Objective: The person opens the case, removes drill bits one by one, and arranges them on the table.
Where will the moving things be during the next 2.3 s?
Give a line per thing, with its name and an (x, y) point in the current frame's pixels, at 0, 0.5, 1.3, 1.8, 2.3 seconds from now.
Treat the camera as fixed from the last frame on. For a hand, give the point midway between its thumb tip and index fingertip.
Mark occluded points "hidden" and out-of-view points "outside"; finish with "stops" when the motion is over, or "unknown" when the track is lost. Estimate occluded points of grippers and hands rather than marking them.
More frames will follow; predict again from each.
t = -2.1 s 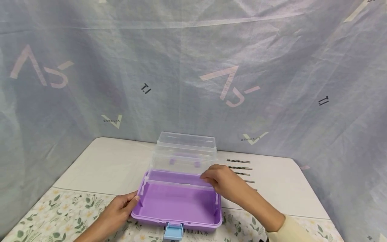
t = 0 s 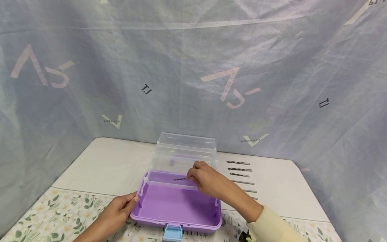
small dark drill bit: (182, 179) (194, 175) (238, 189) (243, 211) (243, 211)
right hand: (190, 179) (201, 177) (244, 193) (251, 215) (251, 215)

